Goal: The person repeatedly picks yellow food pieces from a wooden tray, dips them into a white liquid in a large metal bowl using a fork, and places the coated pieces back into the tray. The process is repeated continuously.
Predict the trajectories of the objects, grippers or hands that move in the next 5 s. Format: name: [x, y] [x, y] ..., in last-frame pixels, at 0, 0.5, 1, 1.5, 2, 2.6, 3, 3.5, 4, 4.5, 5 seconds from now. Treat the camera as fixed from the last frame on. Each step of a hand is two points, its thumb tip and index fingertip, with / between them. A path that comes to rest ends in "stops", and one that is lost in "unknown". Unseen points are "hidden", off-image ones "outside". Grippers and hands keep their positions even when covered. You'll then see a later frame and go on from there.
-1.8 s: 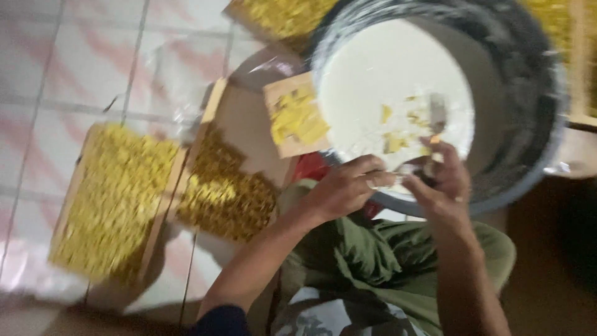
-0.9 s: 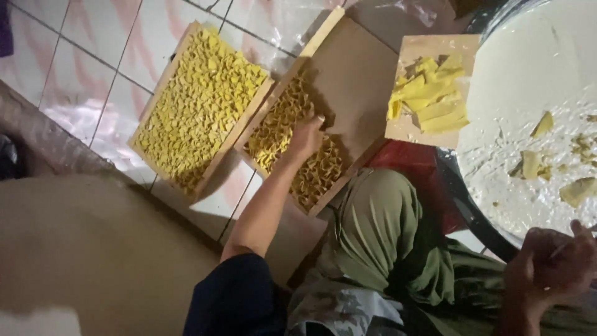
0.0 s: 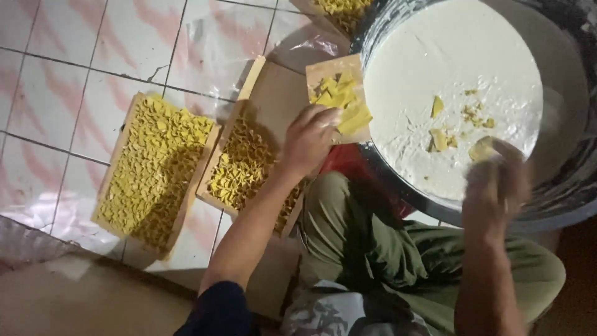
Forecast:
metal fork: [494, 163] [487, 155] [481, 153] [480, 154] [479, 157] [459, 161] [429, 181] [436, 183] [448, 182] [450, 162] [482, 162]
yellow dumpling wrapper: hidden hidden hidden [338, 84] [326, 96] [341, 107] [380, 118] [379, 117] [368, 123] [424, 126] [419, 133]
left hand: [333, 123]/[339, 111] [324, 114]/[334, 113] [331, 87]/[331, 79] [340, 102]/[340, 101] [319, 88]/[319, 88] [345, 105]/[334, 93] [377, 105]/[378, 106] [364, 101]/[360, 109] [351, 111]/[349, 113] [402, 115]/[412, 116] [403, 116]/[409, 122]
right hand: [487, 159]/[485, 147] [471, 177]/[464, 166] [467, 174]/[458, 166] [463, 176]/[457, 164] [464, 179]/[458, 168] [468, 181]/[458, 167] [438, 193]/[425, 191] [452, 199]/[440, 193] [460, 183]/[441, 179] [449, 187]/[458, 167] [482, 177]/[475, 176]

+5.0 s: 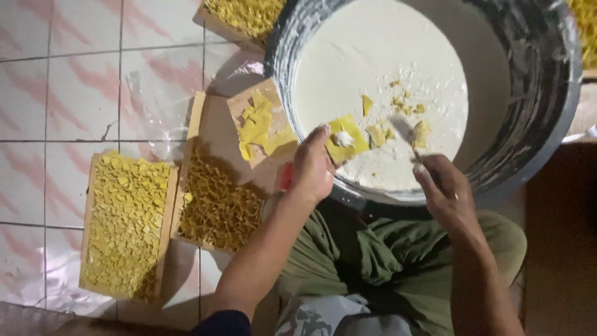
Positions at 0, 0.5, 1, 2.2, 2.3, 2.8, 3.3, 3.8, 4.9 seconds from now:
metal fork: [415, 152] [388, 178] [390, 168] [442, 158] [443, 160] [443, 147] [376, 163] [404, 175] [403, 147]
yellow dumpling wrapper: [343, 140] [318, 141] [331, 141] [393, 172] [392, 172] [384, 178] [350, 193] [219, 168] hidden
left hand: [323, 127]/[333, 130] [295, 132]/[303, 131] [311, 134]/[328, 141] [383, 176]/[378, 168] [381, 173]/[383, 168] [378, 177]/[380, 170] [335, 196]/[357, 194] [221, 168]/[224, 169] [255, 140]/[259, 129]
right hand: [417, 167]/[413, 166] [404, 191]/[396, 190] [410, 183]/[397, 173] [406, 170]/[405, 163] [402, 173]/[408, 166] [395, 178]/[419, 151] [353, 201]/[371, 164] [392, 168]/[399, 152] [384, 172]/[393, 153]

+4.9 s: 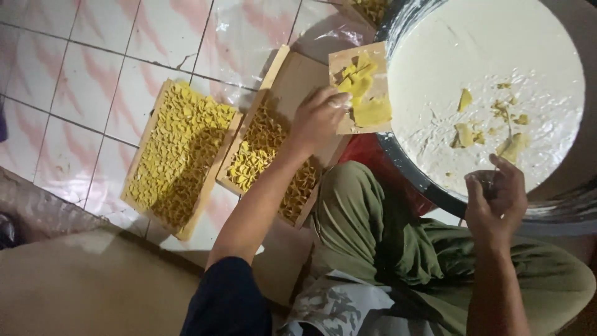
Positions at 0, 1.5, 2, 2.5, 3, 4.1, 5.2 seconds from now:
metal fork: [505, 154] hidden [465, 128] [479, 124] [513, 121] [468, 187] [521, 175]
yellow dumpling wrapper: [354, 88] [406, 142] [431, 150] [453, 155] [460, 132] [407, 109] [469, 126]
left hand: [342, 107]/[349, 97] [407, 146]/[420, 126] [432, 141]/[432, 138] [461, 144]/[453, 152] [464, 125]/[467, 134] [397, 96]/[391, 102] [449, 106]/[460, 115]
right hand: [471, 175]/[491, 157] [426, 152]/[442, 120] [448, 140]/[443, 139] [460, 143]/[462, 144] [518, 146]/[511, 126] [491, 194]/[476, 192] [522, 199]/[525, 189]

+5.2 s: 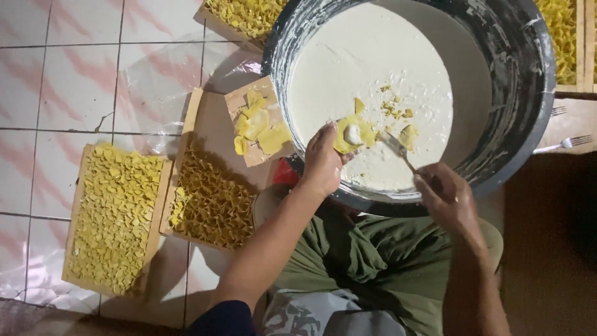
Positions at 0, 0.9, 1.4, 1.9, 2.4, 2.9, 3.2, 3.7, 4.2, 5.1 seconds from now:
metal fork: [409, 164] [414, 161] [413, 153] [398, 144] [380, 145] [381, 145] [386, 146] [381, 156] [354, 160] [314, 118]
yellow dumpling wrapper: [354, 134] [383, 162] [376, 172] [371, 174] [272, 147] [224, 170] [226, 172] hidden hidden hidden
square yellow dough sheet: [273, 139] [273, 139] [273, 139] [273, 139] [273, 139] [273, 139] [273, 139] [273, 139] [273, 139] [297, 146]
left hand: [331, 122]/[343, 127] [378, 168]/[377, 163] [367, 174]/[371, 167] [361, 182]/[365, 176] [261, 152]/[281, 155] [229, 177]/[228, 174] [228, 169]/[233, 172] [228, 146]/[229, 138] [243, 121]/[244, 112] [261, 128]/[263, 126]
right hand: [414, 185]/[415, 175] [395, 165]/[395, 159] [381, 171]/[396, 146] [381, 176]/[393, 146] [369, 168]/[382, 150] [378, 169]/[381, 163] [380, 170]/[385, 159] [375, 173]/[381, 161] [353, 159]/[353, 157] [302, 146]/[307, 144]

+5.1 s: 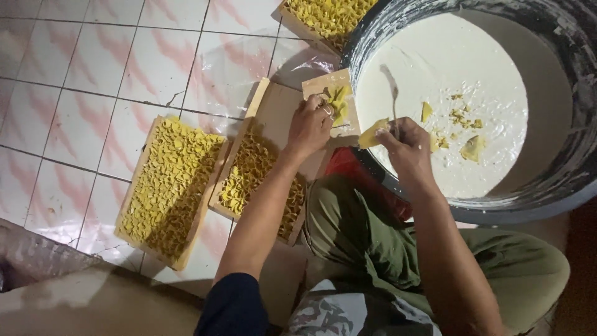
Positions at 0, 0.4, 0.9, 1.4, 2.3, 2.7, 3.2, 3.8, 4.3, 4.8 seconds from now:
metal fork: [395, 110] [356, 119] [362, 100] [379, 110] [453, 109] [465, 119] [434, 185] [439, 186] [456, 155] [465, 172]
yellow dumpling wrapper: [333, 110] [317, 110] [324, 113] [364, 140] [420, 135] [419, 135] [400, 126] [388, 121] [429, 126] [441, 123]
square yellow dough sheet: [373, 134] [336, 128] [343, 131] stops
left hand: [330, 119]/[330, 117] [316, 112]/[317, 108] [318, 115]/[312, 102] [361, 121]/[363, 140] [414, 121]/[415, 125] [408, 121]/[410, 125] [392, 113]/[394, 119] [376, 107]/[377, 111] [420, 107]/[420, 117] [428, 104]/[434, 113]
right hand: [376, 136]/[381, 135] [347, 131]/[354, 124] [347, 117]/[350, 103] [369, 125]/[368, 123] [438, 130]/[437, 133] [469, 135]/[462, 124] [449, 198]/[441, 195] [448, 187]/[438, 187] [457, 178]/[458, 160] [477, 192]/[471, 178]

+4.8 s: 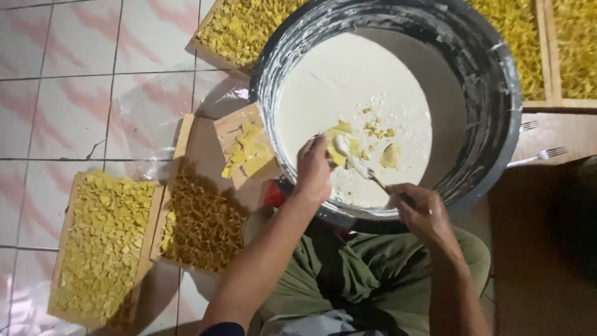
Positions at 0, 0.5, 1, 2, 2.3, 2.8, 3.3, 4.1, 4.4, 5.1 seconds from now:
metal fork: [381, 185] [393, 170] [405, 169] [402, 173] [406, 168] [395, 174] [375, 170] [354, 166] [380, 175] [377, 174]
yellow dumpling wrapper: [341, 147] [363, 174] [369, 172] [374, 178] [372, 182] [364, 189] [356, 195] [314, 190] [179, 185] [266, 210]
left hand: [326, 131]/[334, 139] [360, 164]/[359, 169] [358, 194]/[352, 160] [363, 187]/[363, 162] [364, 189]/[366, 155] [357, 194]/[359, 162] [344, 197]/[365, 184] [307, 192]/[319, 190] [180, 191]/[178, 185] [252, 204]/[256, 208]
right hand: [394, 202]/[387, 190] [376, 179]/[383, 174] [383, 182]/[389, 170] [384, 184]/[385, 178] [380, 185]/[389, 170] [372, 191]/[384, 170] [357, 195]/[376, 162] [346, 197]/[356, 165] [373, 184]/[376, 173] [373, 180]/[374, 168]

